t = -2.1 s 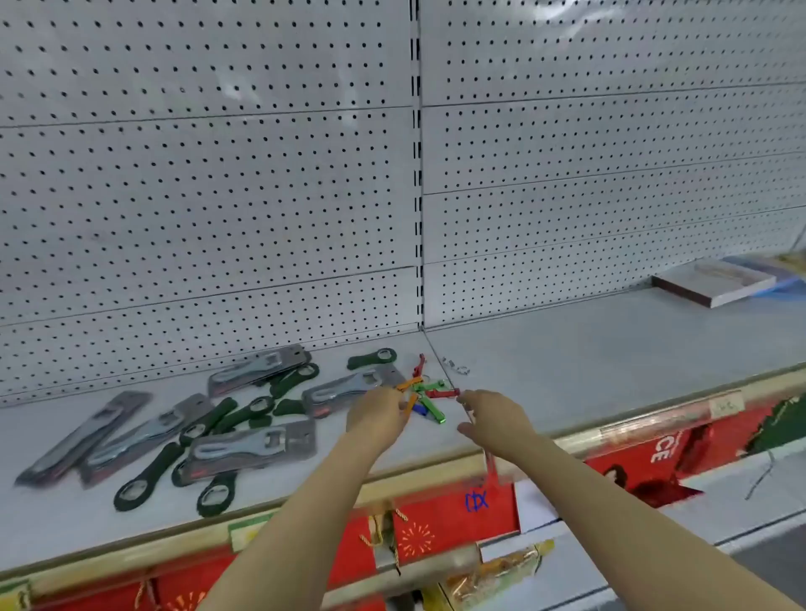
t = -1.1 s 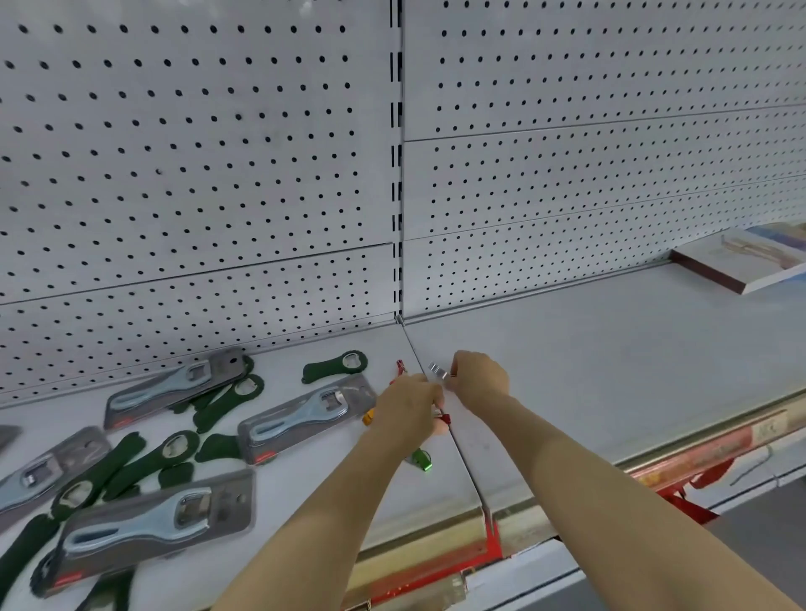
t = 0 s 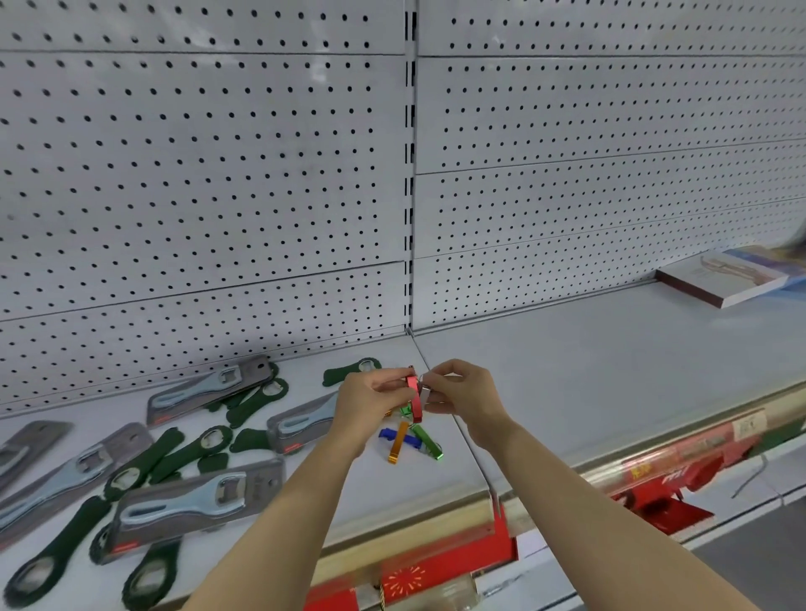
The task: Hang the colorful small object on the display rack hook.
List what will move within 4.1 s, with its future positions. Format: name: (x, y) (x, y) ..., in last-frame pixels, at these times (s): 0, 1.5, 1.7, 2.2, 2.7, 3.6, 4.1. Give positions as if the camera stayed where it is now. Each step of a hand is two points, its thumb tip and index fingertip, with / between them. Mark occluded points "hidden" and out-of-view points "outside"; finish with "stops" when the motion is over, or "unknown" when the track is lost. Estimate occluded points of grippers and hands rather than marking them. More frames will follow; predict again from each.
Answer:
red keychain bottle opener: (414, 398) outside hidden hidden hidden hidden hidden
right hand: (425, 377)/(428, 383) outside unknown

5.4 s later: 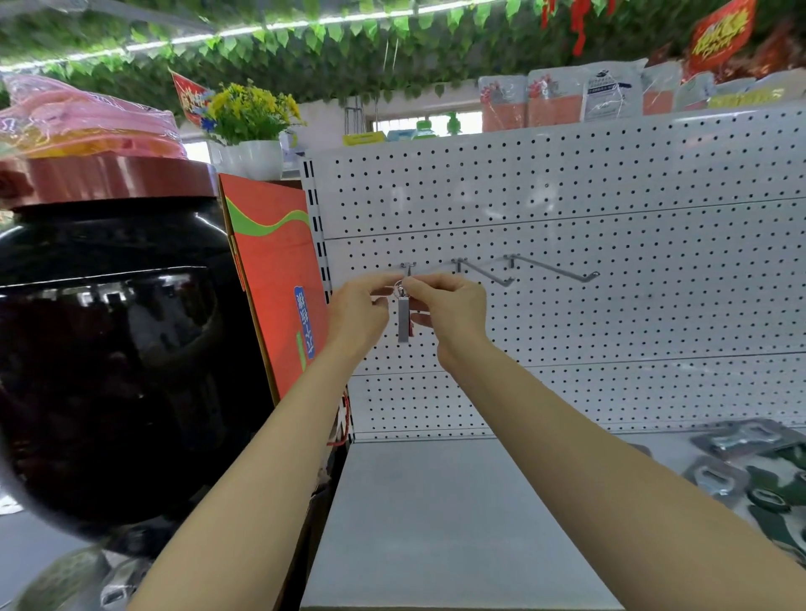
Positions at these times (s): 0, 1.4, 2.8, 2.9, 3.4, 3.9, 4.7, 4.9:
left hand: (376, 301)/(404, 274) (460, 405)/(436, 387) outside outside outside outside outside outside
right hand: (405, 285)/(406, 286) (511, 383)/(516, 359) outside outside outside outside outside outside

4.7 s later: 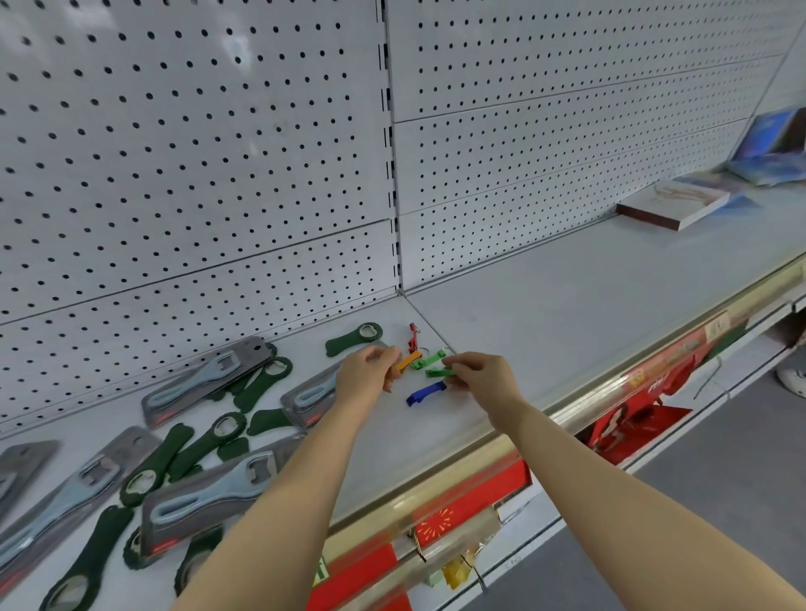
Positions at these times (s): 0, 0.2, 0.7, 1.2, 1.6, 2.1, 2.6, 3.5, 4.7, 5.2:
orange keychain bottle opener: hidden hidden hidden (266, 445) (129, 527) outside outside hidden hidden hidden
green keychain bottle opener: (440, 373) (432, 361) (397, 374) (315, 391) (204, 457) outside outside hidden hidden hidden
left hand: (395, 348)/(400, 357) (394, 347)/(400, 355) (366, 365)/(362, 382) (285, 406)/(290, 418) (163, 473)/(160, 488) outside outside unknown
right hand: (459, 368)/(445, 364) (448, 368)/(442, 361) (412, 386)/(406, 364) (333, 393)/(332, 391) (228, 464)/(222, 449) outside outside unknown

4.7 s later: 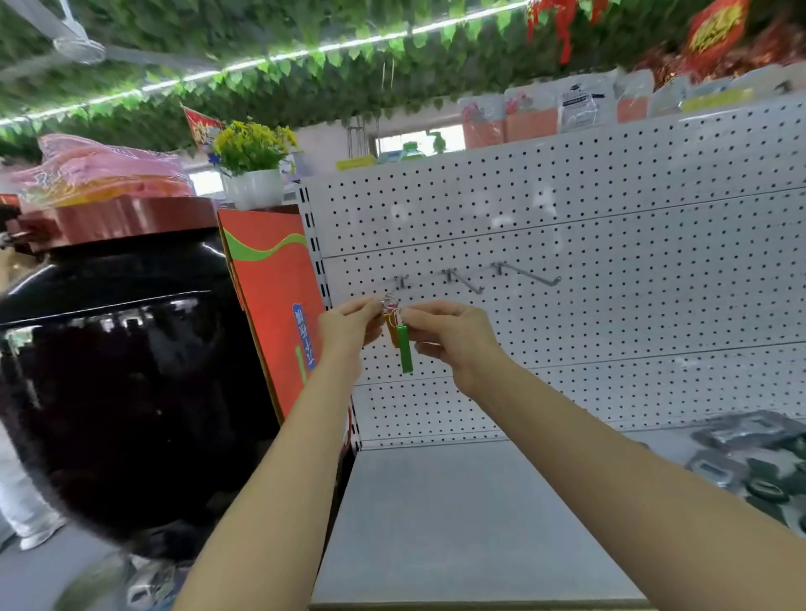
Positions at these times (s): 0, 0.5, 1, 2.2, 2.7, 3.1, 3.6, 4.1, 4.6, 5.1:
green keychain bottle opener: (404, 349) (391, 335) (387, 331) (394, 328) stops
left hand: (381, 305)/(384, 301) (357, 321)/(384, 291) (351, 321)/(393, 287) (631, 387)/(596, 361) outside outside outside outside outside outside
right hand: (401, 316)/(401, 314) (390, 304)/(392, 303) (389, 303)/(389, 298) (676, 376)/(680, 351) outside outside outside outside outside outside

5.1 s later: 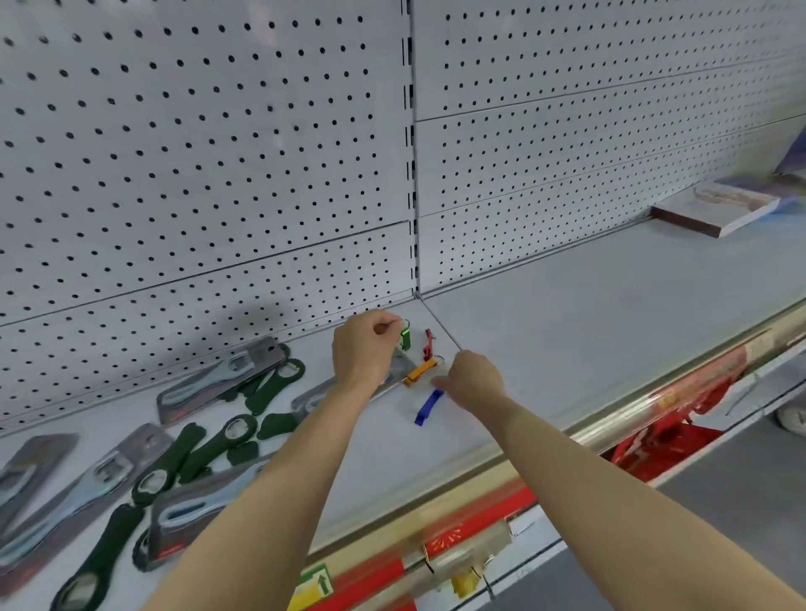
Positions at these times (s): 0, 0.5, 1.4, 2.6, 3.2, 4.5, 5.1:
green keychain bottle opener: (405, 338) (377, 361) outside hidden hidden hidden hidden
blue keychain bottle opener: (428, 406) (454, 413) (77, 533) hidden hidden hidden hidden
left hand: (397, 319)/(402, 321) (371, 338)/(376, 340) outside unknown
right hand: (437, 377)/(454, 384) (445, 397)/(449, 391) (39, 507)/(51, 500) unknown

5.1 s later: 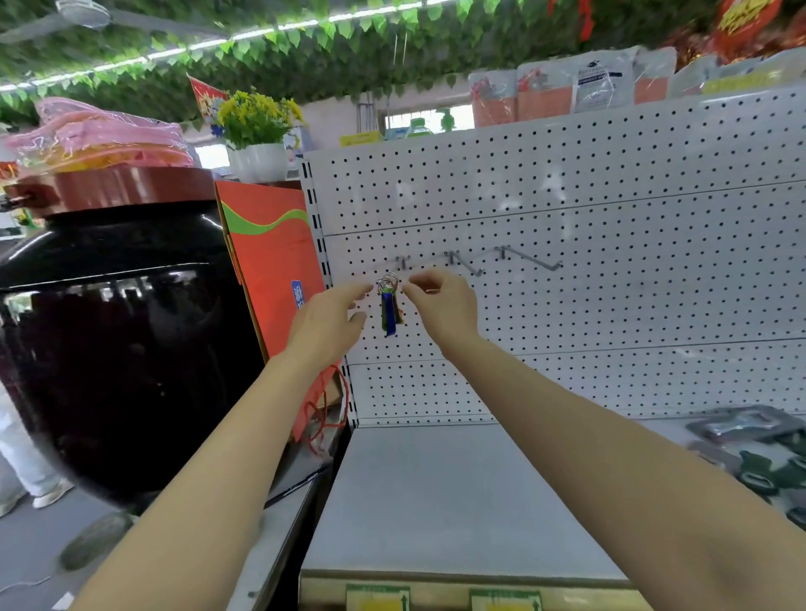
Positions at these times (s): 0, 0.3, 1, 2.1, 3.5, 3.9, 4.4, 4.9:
left hand: (357, 310)/(371, 281) (372, 363)/(361, 352) (694, 383)/(671, 356) outside outside outside outside outside
right hand: (405, 280)/(406, 281) (445, 326)/(450, 303) (729, 384)/(736, 353) outside outside outside outside outside

